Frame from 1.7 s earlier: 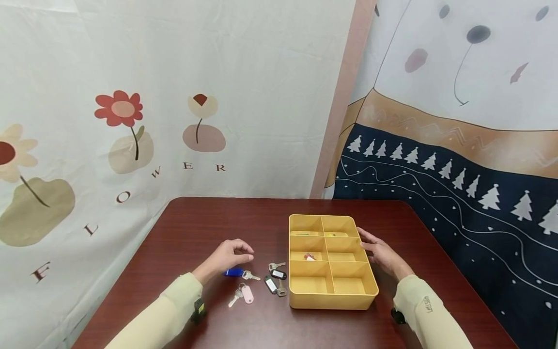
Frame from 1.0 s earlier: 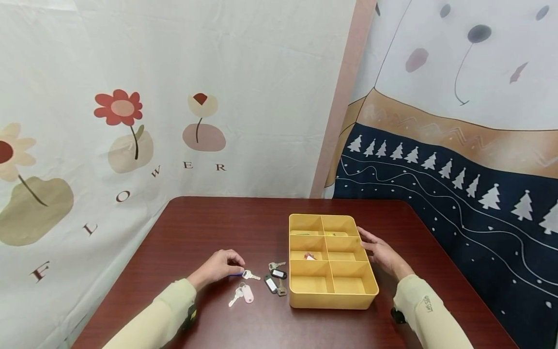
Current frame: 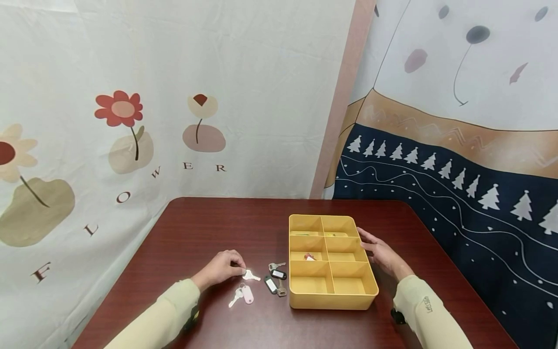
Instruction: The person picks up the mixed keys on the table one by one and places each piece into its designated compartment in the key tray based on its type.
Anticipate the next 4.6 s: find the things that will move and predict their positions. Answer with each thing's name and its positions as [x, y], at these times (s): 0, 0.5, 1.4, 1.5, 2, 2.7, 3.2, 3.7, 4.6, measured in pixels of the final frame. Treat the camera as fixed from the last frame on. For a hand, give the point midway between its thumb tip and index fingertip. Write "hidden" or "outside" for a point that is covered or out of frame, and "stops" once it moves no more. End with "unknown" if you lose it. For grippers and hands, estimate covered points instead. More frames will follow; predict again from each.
key with blue tag: [248, 274] [238, 267] [269, 244] [274, 242] [290, 233] [321, 233] [337, 239] [341, 260] hidden
left hand: [236, 272] [239, 259] [264, 236] [267, 233] [286, 224] [318, 225] [335, 232] [340, 238] [322, 231]

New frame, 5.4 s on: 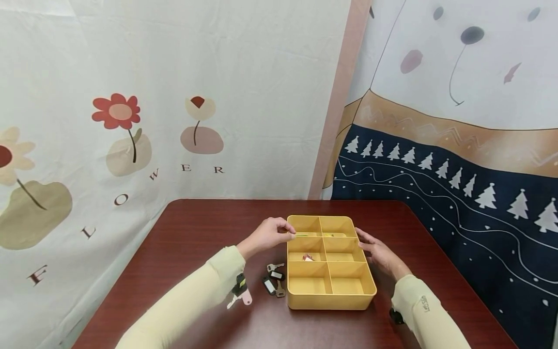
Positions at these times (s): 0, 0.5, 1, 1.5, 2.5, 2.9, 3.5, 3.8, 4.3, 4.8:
key with pink tag: [243, 298] [243, 298] [243, 298] [243, 298] [242, 296] [240, 296] [249, 267] [257, 256] [271, 254] [291, 248]
left hand: [287, 236] [260, 252] [242, 269] [234, 283] [235, 291] [234, 287] [242, 261] [250, 253] [264, 246] [285, 245]

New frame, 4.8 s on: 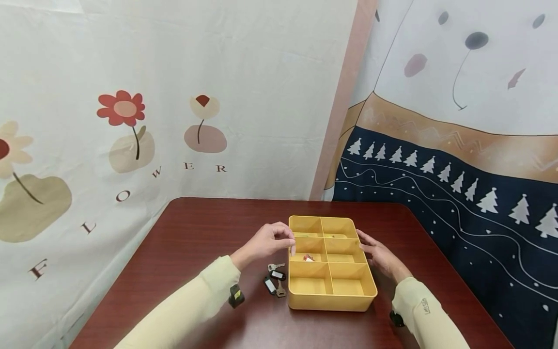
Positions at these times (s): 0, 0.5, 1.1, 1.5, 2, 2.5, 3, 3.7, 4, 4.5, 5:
key with pink tag: [293, 248] [308, 263] [301, 290] stops
key with black tag: [276, 273] [276, 273] [276, 273] [276, 273] [276, 273] [276, 273] [276, 273] [278, 273] [278, 273] [277, 268] [274, 252]
left hand: [287, 245] [303, 257] [307, 264] [296, 257] [274, 258] [263, 262] [260, 268] [262, 272] [263, 271] [264, 261] [265, 248]

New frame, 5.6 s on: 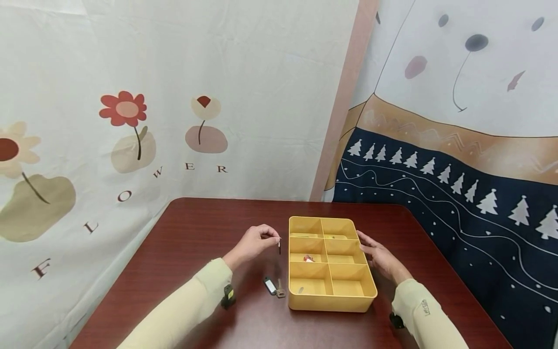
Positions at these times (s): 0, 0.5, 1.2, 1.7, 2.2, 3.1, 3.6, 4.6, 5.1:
key with black tag: [279, 246] [297, 245] [334, 259] [354, 275] [347, 280] [335, 288] stops
left hand: [271, 241] [289, 238] [327, 252] [350, 269] [350, 273] [324, 250] [299, 239] [268, 269] [267, 290]

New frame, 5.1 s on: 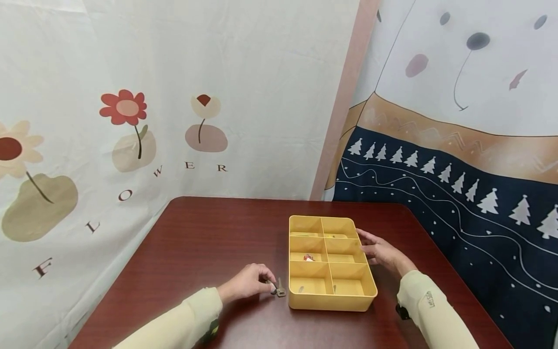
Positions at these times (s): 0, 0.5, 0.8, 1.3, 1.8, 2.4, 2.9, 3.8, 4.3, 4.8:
key with black tag: [276, 289] [274, 290] [276, 291] [277, 290] [271, 277] [273, 260] [286, 253] [332, 260] [349, 273] [339, 291]
left hand: [267, 289] [268, 293] [268, 293] [267, 291] [264, 273] [265, 254] [281, 246] [329, 251] [348, 265] [351, 268]

